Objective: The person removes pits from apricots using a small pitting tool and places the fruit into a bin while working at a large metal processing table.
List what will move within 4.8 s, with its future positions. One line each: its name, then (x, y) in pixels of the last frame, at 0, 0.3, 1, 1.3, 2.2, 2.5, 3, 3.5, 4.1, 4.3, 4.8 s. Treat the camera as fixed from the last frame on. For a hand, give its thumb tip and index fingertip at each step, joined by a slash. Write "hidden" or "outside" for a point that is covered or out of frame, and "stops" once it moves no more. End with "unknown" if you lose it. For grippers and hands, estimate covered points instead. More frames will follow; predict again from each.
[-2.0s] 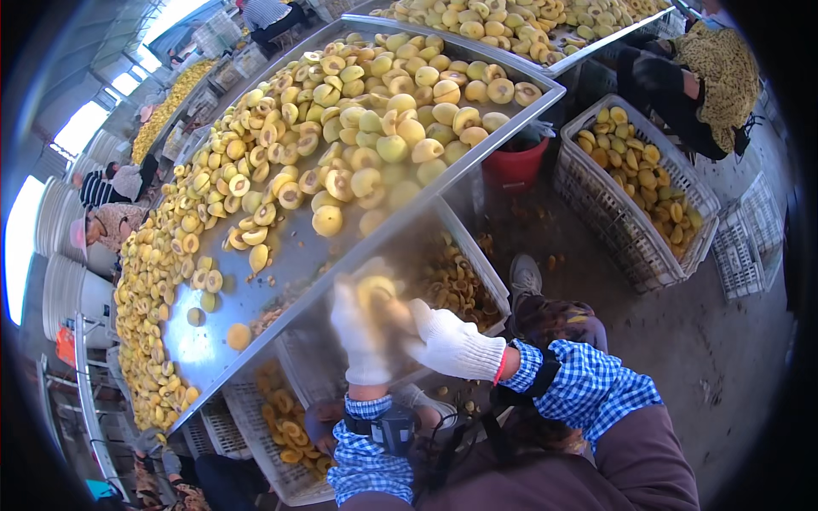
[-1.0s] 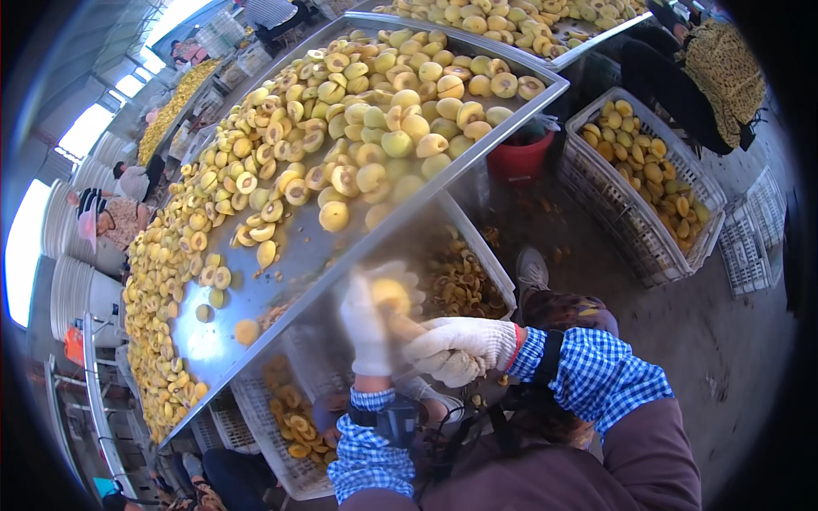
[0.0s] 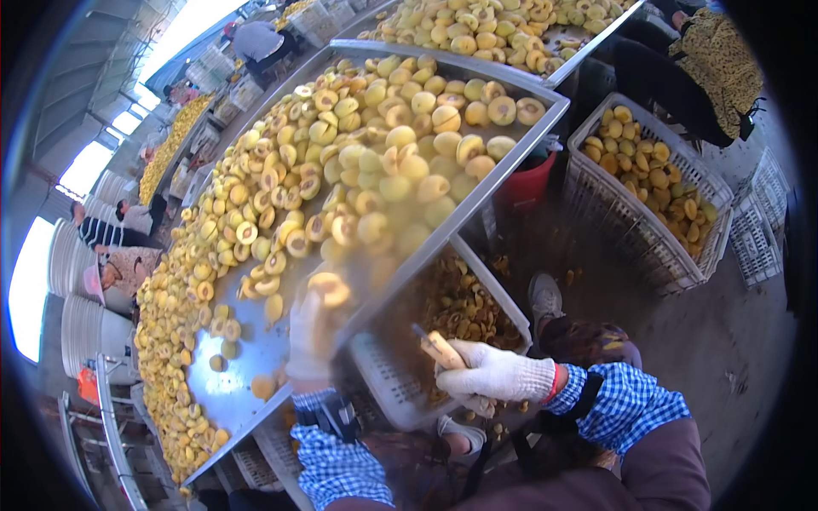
wooden-handled pitting tool: (438, 347) (412, 367) (421, 373) (421, 378) (443, 353) (432, 350) (413, 362) (416, 374) (415, 390) (439, 373) (450, 350)
apricot half: (329, 289) (377, 362) (398, 358) (400, 363) hidden hidden hidden hidden hidden hidden hidden
apricot half: (274, 308) (274, 308) (274, 308) (274, 308) (265, 289) (276, 314) (385, 352) (401, 356) (369, 363) hidden hidden
left hand: (321, 285)/(330, 276) (335, 345)/(367, 328) (351, 336)/(387, 322) (354, 341)/(400, 332) (285, 300)/(267, 299) (266, 304)/(281, 293) (352, 340)/(381, 323) (366, 323)/(410, 320) (327, 337)/(371, 325) (284, 414)/(286, 412) (276, 279)/(265, 289)
right hand: (440, 382)/(439, 372) (419, 401)/(421, 386) (426, 401)/(429, 383) (431, 408)/(431, 399) (450, 384)/(460, 382) (435, 384)/(444, 382) (420, 391)/(429, 374) (421, 399)/(419, 372) (428, 418)/(432, 414) (449, 401)/(465, 402) (454, 383)/(461, 381)

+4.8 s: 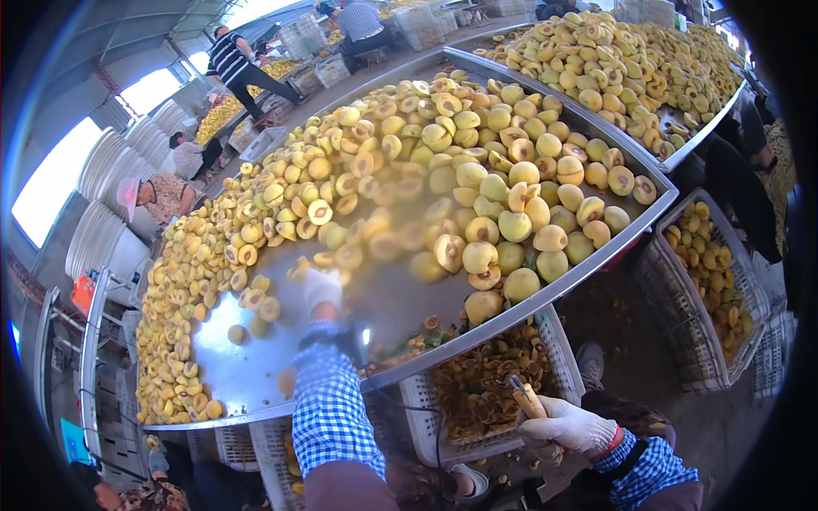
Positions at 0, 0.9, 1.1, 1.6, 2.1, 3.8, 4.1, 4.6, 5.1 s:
wooden-handled pitting tool: (528, 400) (524, 400) (506, 407) (500, 407) (504, 417) (511, 419) (511, 422) (520, 409) (490, 396)
apricot half: (325, 262) (499, 408) (507, 402) (506, 392) (500, 403) (381, 436) hidden hidden hidden
apricot half: (349, 255) (349, 255) (349, 255) (349, 255) (349, 255) (349, 255) (349, 255) (361, 253) (455, 386)
left hand: (340, 269)/(322, 274) (448, 377)/(485, 365) (456, 369)/(491, 360) (473, 353)/(497, 358) (481, 350)/(510, 370) (344, 393)/(377, 394) (306, 332)/(295, 322) (365, 257)/(343, 245) (413, 356)/(441, 340)
right hand: (524, 432)/(528, 431) (513, 426)/(525, 405) (502, 438)/(514, 421) (498, 436)/(505, 423) (503, 446)/(492, 436) (514, 441)/(533, 449) (509, 448)/(526, 452) (514, 436)/(515, 434) (486, 427)/(494, 408)

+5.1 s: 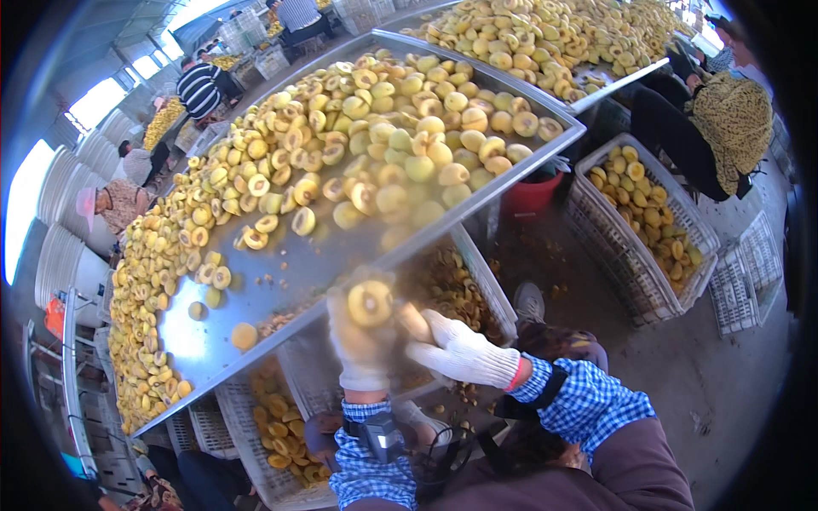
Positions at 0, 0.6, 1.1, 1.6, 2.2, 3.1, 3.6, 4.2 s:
wooden-handled pitting tool: (413, 321) (419, 338) (417, 352) (414, 359) (452, 336) (427, 327) (422, 337) (422, 346)
apricot half: (369, 303) (402, 322) (411, 328) (396, 328) hidden hidden hidden hidden
apricot half: (303, 221) (303, 221) (303, 221) (303, 221) (303, 221) (406, 314) (406, 319) (413, 324)
left hand: (337, 287)/(363, 274) (361, 296)/(393, 295) (373, 288)/(415, 300) (357, 288)/(395, 300) (291, 244)/(274, 243) (380, 299)/(390, 286) (365, 298)/(395, 292) (374, 302)/(405, 299)
right hand: (413, 349)/(421, 334) (420, 368)/(424, 352) (423, 380)/(419, 365) (426, 384)/(419, 390) (454, 366)/(463, 366) (427, 357)/(433, 334) (424, 371)/(427, 354) (426, 378)/(426, 366)

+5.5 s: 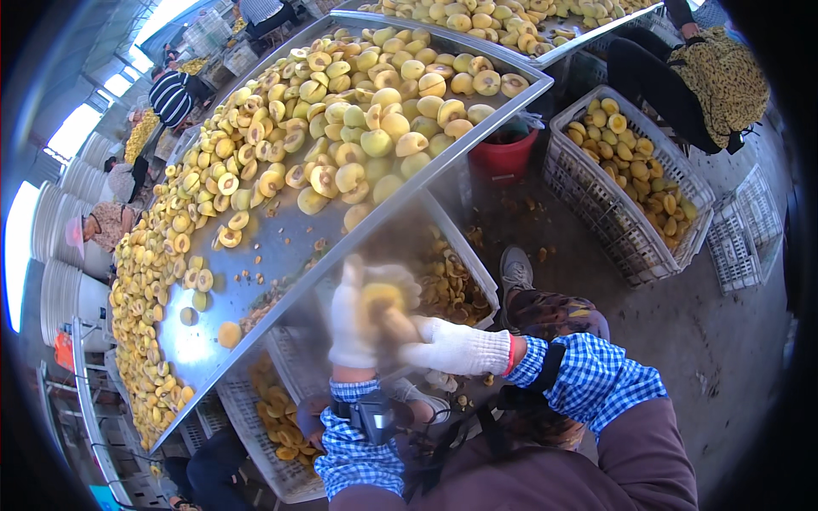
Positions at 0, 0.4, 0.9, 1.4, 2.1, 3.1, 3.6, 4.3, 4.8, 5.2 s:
wooden-handled pitting tool: (399, 326) (396, 324) (391, 326) (380, 336) (382, 325) (382, 279) (390, 282) (350, 300) (378, 312) (380, 320)
apricot half: (381, 301) (383, 299) (380, 299) (337, 316) hidden hidden hidden hidden hidden hidden
apricot half: (229, 236) (229, 236) (229, 236) (229, 236) (229, 236) (229, 236) (239, 230) (304, 285) (334, 313) (348, 305)
left hand: (344, 256)/(395, 273) (349, 256)/(394, 271) (343, 264)/(392, 266) (294, 288)/(335, 289) (224, 268)/(209, 264) (307, 189)/(305, 173) (235, 228)/(227, 221) (265, 274)/(297, 254) (296, 310)/(322, 288) (308, 290)/(334, 278)
right hand: (402, 358)/(392, 352) (398, 357)/(394, 347) (397, 355)/(421, 355) (396, 356)/(410, 359) (382, 351)/(394, 330) (374, 305)/(390, 287) (379, 310)/(393, 295) (347, 332)/(357, 318) (378, 345)/(382, 330) (377, 350)/(379, 337)

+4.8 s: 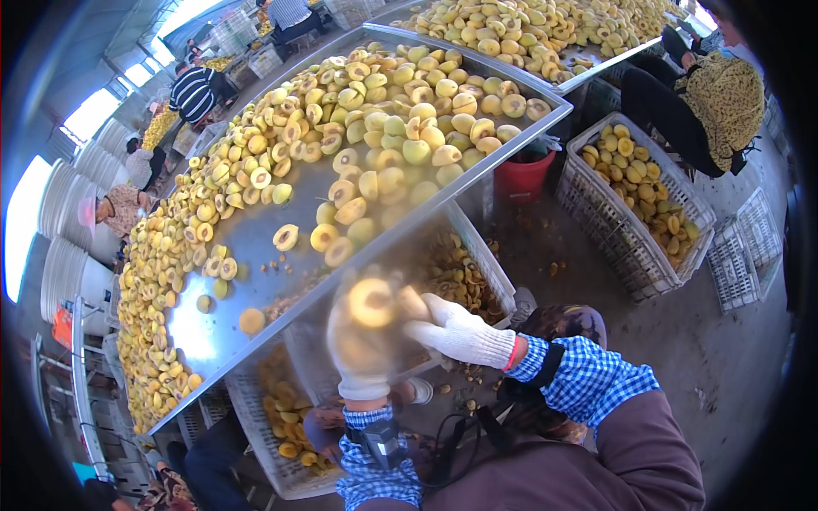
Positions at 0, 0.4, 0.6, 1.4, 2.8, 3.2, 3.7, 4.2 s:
wooden-handled pitting tool: (412, 304) (411, 312) (408, 312) (416, 321) (445, 299) (434, 295) (405, 307) (400, 319)
apricot half: (372, 301) (382, 297) (387, 295) (405, 297) hidden hidden hidden hidden
apricot half: (285, 238) (285, 238) (285, 238) (285, 238) (293, 232) (284, 247) (379, 290) (382, 296)
left hand: (338, 295)/(363, 276) (349, 278)/(371, 271) (356, 278)/(379, 266) (377, 276)/(405, 275) (296, 237)/(285, 222) (283, 238)/(281, 231) (341, 272)/(369, 258) (340, 276)/(376, 269)
right hand: (411, 333)/(413, 322) (409, 339)/(408, 330) (407, 336)/(411, 325) (415, 346)/(427, 354) (442, 326)/(446, 327) (430, 324)/(435, 323) (403, 333)/(405, 319) (406, 344)/(410, 330)

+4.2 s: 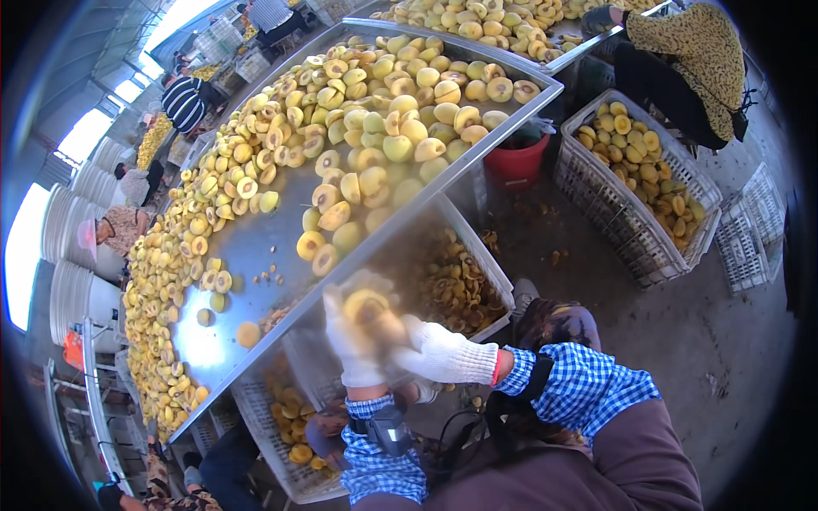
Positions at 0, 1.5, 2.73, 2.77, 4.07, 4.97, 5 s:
wooden-handled pitting tool: (390, 327) (398, 321) (409, 332) (409, 332) (398, 315) (412, 321) (411, 322)
apricot half: (311, 245) (311, 245) (311, 245) (311, 245) (380, 291) hidden hidden
left hand: (324, 288)/(361, 277) (337, 282)/(376, 274) (261, 352)/(263, 361) (259, 358)/(253, 369) (335, 279)/(364, 267) (250, 346)/(241, 350) (261, 334)/(247, 335)
right hand: (396, 354)/(401, 338) (401, 351)/(404, 338) (415, 363)/(432, 363) (415, 363)/(433, 363) (404, 340)/(415, 329) (417, 347)/(441, 353) (418, 348)/(442, 353)

